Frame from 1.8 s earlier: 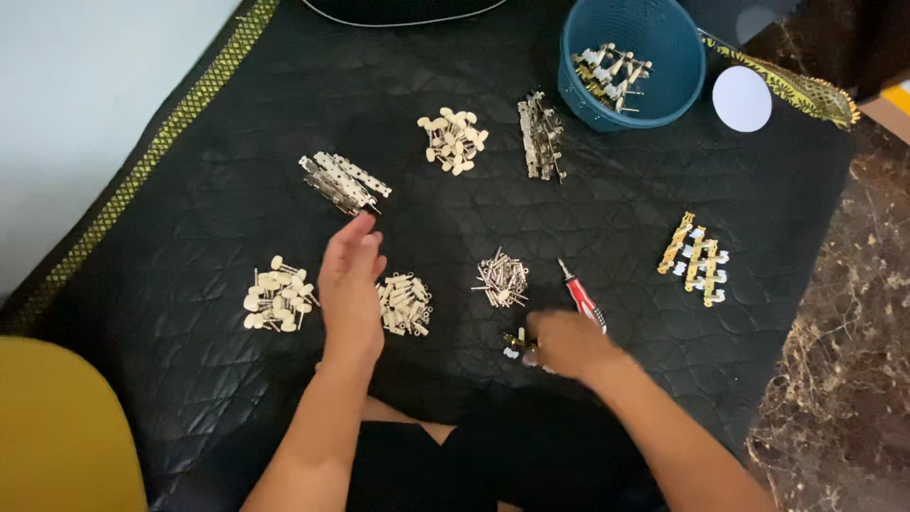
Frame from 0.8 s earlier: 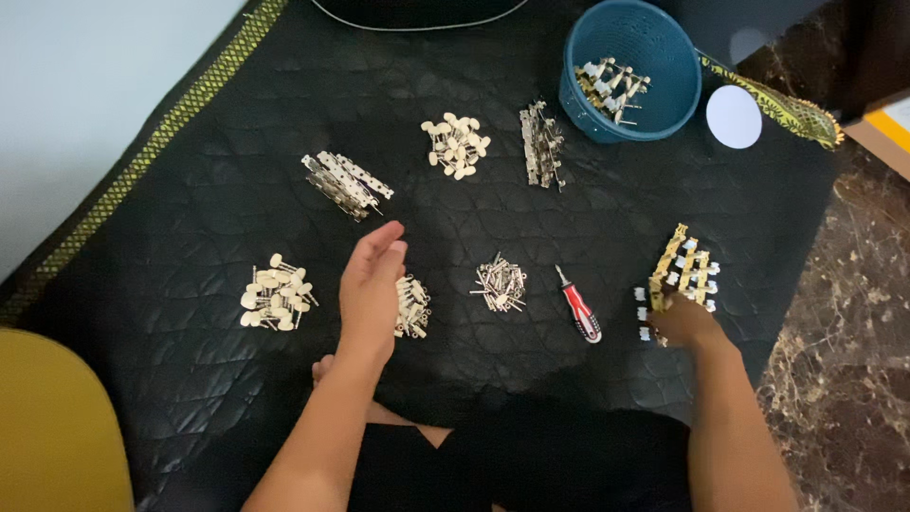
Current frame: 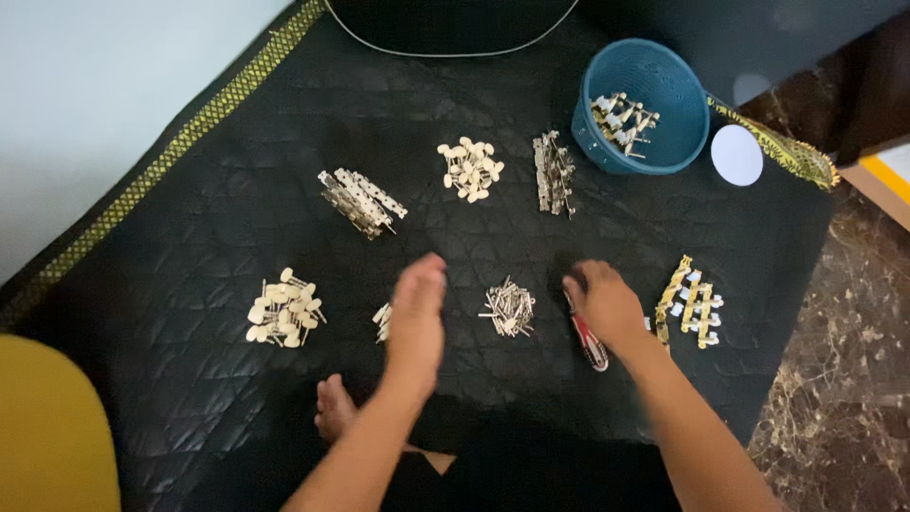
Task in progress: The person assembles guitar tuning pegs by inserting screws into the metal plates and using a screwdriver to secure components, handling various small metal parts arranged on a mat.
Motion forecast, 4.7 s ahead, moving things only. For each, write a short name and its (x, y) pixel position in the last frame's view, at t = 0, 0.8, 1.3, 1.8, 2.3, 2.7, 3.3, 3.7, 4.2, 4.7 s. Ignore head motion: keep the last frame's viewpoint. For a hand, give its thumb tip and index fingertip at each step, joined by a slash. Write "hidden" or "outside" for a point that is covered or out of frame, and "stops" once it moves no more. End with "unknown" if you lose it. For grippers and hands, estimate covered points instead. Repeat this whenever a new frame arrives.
American flag screwdriver: (587, 337) (587, 337) (588, 315) (589, 295) (609, 313) stops
silver perforated tuner plate: hidden (571, 235) (483, 309) (452, 289) (452, 288) (450, 286) (457, 293) (482, 295) (500, 307) (501, 310)
left hand: (431, 275)/(437, 262) (516, 346)/(514, 328) (482, 307)/(496, 305) (472, 296)/(468, 284) (467, 296)/(470, 297) (455, 294)/(468, 279) (455, 288)/(472, 277) (477, 300)/(489, 288) (495, 312)/(508, 303) (494, 316)/(509, 308)
right hand: (567, 282)/(576, 273) (582, 262)/(573, 264) (547, 324)/(556, 302) (584, 317)/(596, 287) (517, 336)/(514, 325) (509, 333)/(513, 326) (521, 316)/(521, 310) (518, 323)/(518, 304) (521, 327)/(516, 310) (517, 331)/(510, 315)

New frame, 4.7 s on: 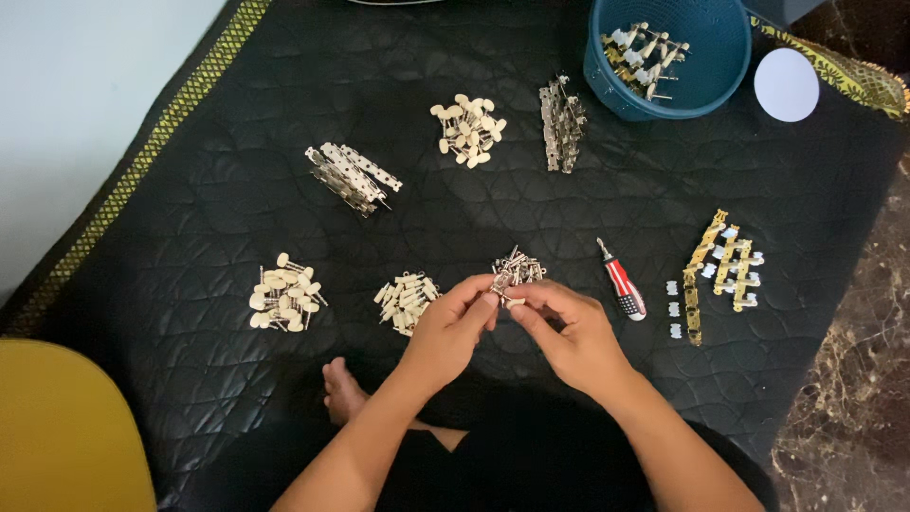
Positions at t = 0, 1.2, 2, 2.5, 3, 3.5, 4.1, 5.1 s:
silver perforated tuner plate: (496, 289) (481, 275) (486, 284) (508, 312) (515, 317) (515, 319) (498, 298) (505, 298)
tuning key with cream knob: (513, 302) (496, 291) (505, 300) (525, 332) (530, 345) (531, 346) (516, 317) (520, 319)
left hand: (487, 296)/(506, 285) (475, 284)/(490, 279) (484, 292)/(498, 280) (506, 318)/(524, 297) (512, 326)/(532, 296) (510, 326)/(527, 304) (501, 305)/(514, 284) (502, 306)/(516, 289)
right hand: (513, 312)/(504, 294) (534, 295)/(535, 288) (534, 282)/(534, 269) (528, 313)/(520, 304) (524, 316)/(519, 314) (525, 314)/(533, 301) (523, 302)/(524, 298) (549, 300)/(550, 278)

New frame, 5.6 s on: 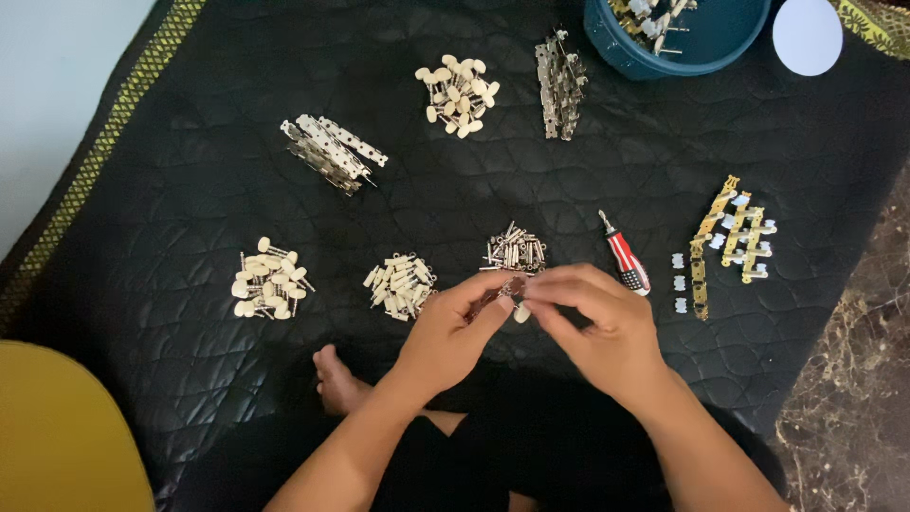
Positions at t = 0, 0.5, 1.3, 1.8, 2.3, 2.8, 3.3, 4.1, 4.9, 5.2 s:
silver perforated tuner plate: (505, 292) (490, 305) (492, 310) (510, 300) (519, 302) (521, 318) (520, 320) (523, 323) (524, 317) (521, 315)
right hand: (523, 307)/(521, 294) (523, 306)/(510, 306) (517, 307)/(518, 284) (511, 310)/(509, 275) (517, 313)/(512, 267) (526, 326)/(518, 277) (514, 327)/(516, 297) (513, 325)/(515, 302) (517, 322)/(516, 294) (522, 316)/(518, 301)

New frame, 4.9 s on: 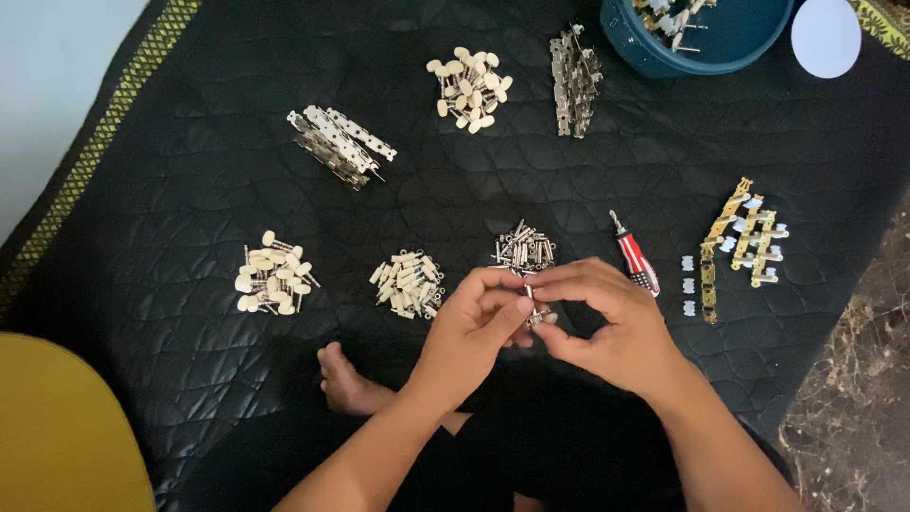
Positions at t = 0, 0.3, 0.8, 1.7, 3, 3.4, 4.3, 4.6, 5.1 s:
silver perforated tuner plate: (537, 319) (535, 316) (527, 310) (513, 337) (477, 315) (477, 314) (491, 317) (498, 318) (499, 321)
tuning key with cream knob: hidden hidden hidden (547, 334) (514, 292) (516, 293) hidden hidden hidden
left hand: (528, 303)/(523, 284) (525, 304)/(526, 277) (533, 312)/(532, 283) (528, 304)/(530, 301) (489, 267)/(494, 266) (492, 269)/(496, 265) (504, 282)/(508, 275) (512, 288)/(514, 277) (511, 291)/(514, 278)
right hand: (532, 324)/(532, 295) (537, 318)/(533, 302) (536, 321)/(537, 303) (536, 304)/(532, 302) (545, 275)/(552, 270) (535, 281)/(537, 261) (512, 307)/(508, 301) (519, 311)/(523, 300) (519, 309)/(522, 301)

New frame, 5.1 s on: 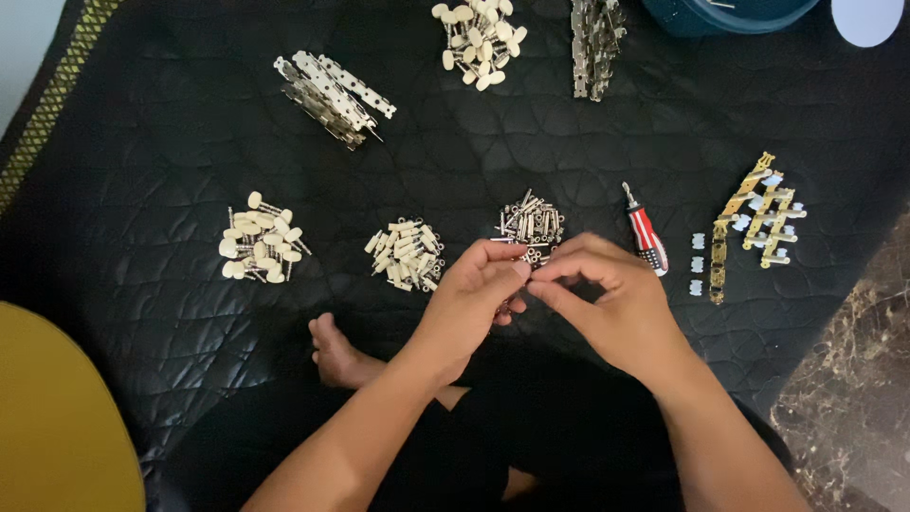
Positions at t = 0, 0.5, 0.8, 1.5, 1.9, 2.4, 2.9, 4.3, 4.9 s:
American flag screwdriver: (644, 232) (644, 232) (644, 232) (644, 232) (632, 214) (601, 237) (581, 309) (577, 311) (566, 298)
silver perforated tuner plate: (506, 300) (502, 304) (503, 303) (499, 300) (494, 299) (485, 292) (484, 287) (484, 286) (490, 264)
tuning key with cream knob: hidden hidden (543, 289) (539, 281) (536, 279) (525, 264) (522, 263) (520, 264) hidden
left hand: (521, 269)/(523, 254) (521, 266)/(523, 257) (519, 263)/(524, 258) (515, 257)/(519, 253) (510, 255)/(514, 251) (496, 246)/(505, 241) (496, 243)/(502, 238) (496, 243)/(501, 239) (492, 244)/(494, 233)
right hand: (530, 289)/(534, 280) (531, 288)/(534, 276) (541, 277)/(541, 271) (589, 235)/(601, 216) (636, 244)/(643, 225) (590, 274)/(609, 234) (585, 321)/(582, 292) (581, 321)/(578, 292) (574, 337)/(596, 297)

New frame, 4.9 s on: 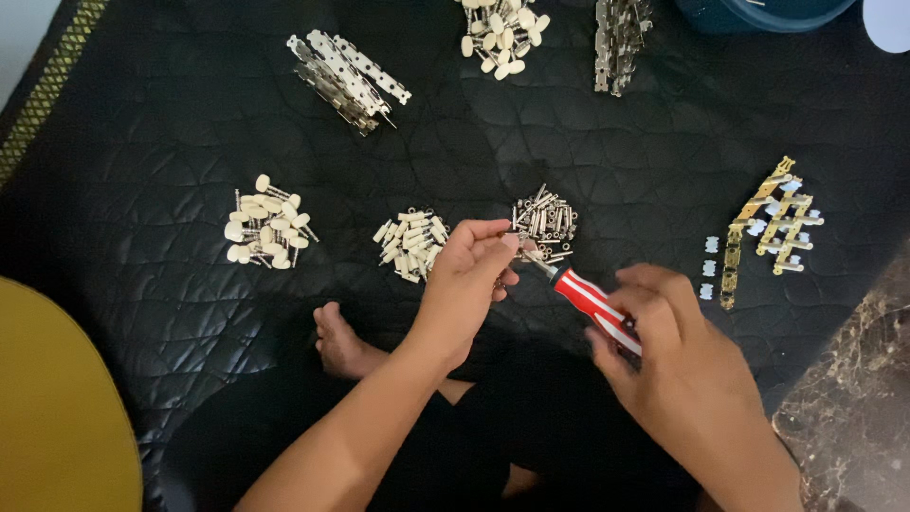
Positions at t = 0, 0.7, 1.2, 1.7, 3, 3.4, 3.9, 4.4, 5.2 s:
left hand: (511, 239)/(513, 228) (507, 239)/(511, 228) (506, 238)/(505, 229) (501, 235)/(501, 225) (492, 228)/(498, 219) stops
right hand: (593, 339)/(620, 299) (594, 336)/(620, 290) (598, 341)/(621, 299) (616, 312)/(631, 281) (597, 331)/(624, 289) (595, 331)/(623, 290) (589, 345)/(640, 284) (594, 329)/(635, 290) (602, 316)/(620, 277)

